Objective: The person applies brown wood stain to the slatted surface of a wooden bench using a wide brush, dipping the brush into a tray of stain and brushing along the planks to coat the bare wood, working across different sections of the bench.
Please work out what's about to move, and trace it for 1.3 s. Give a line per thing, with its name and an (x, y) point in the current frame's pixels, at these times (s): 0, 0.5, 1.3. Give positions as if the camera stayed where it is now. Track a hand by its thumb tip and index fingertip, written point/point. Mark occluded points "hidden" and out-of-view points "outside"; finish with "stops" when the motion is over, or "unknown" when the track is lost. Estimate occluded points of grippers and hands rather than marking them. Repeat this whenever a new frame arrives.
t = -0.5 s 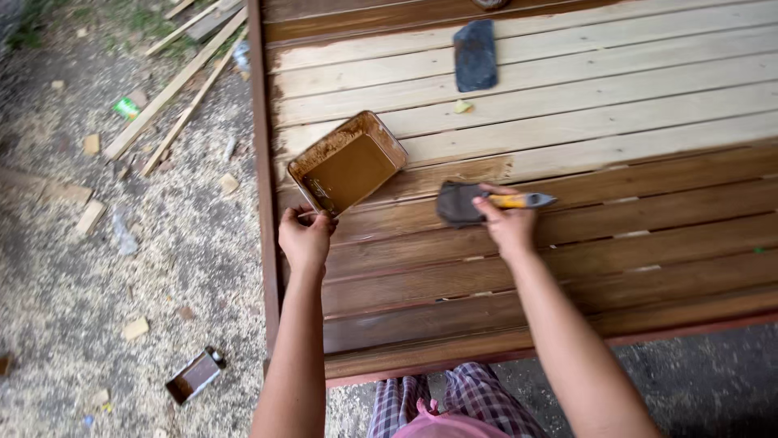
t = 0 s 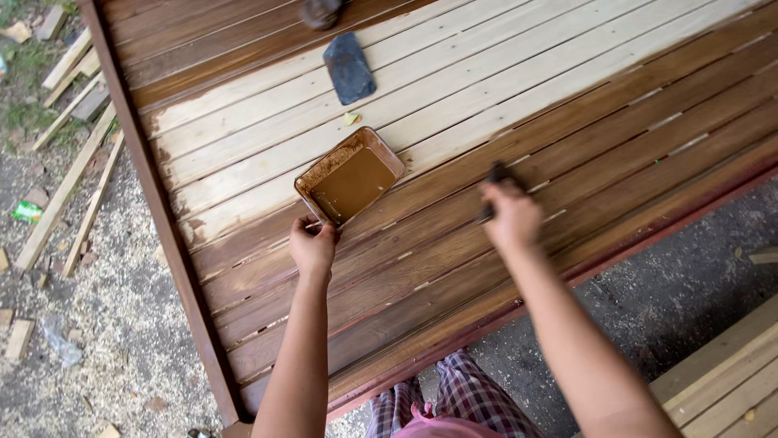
wide paint brush with yellow handle: (501, 190) (420, 188) (431, 268)
rectangular tray of brown stain: (350, 178) (375, 174) (429, 250)
left hand: (329, 224)/(320, 218) (348, 224)/(344, 218) (668, 349)/(691, 292)
right hand: (490, 207)/(485, 188) (390, 188)/(384, 171) (708, 389)/outside

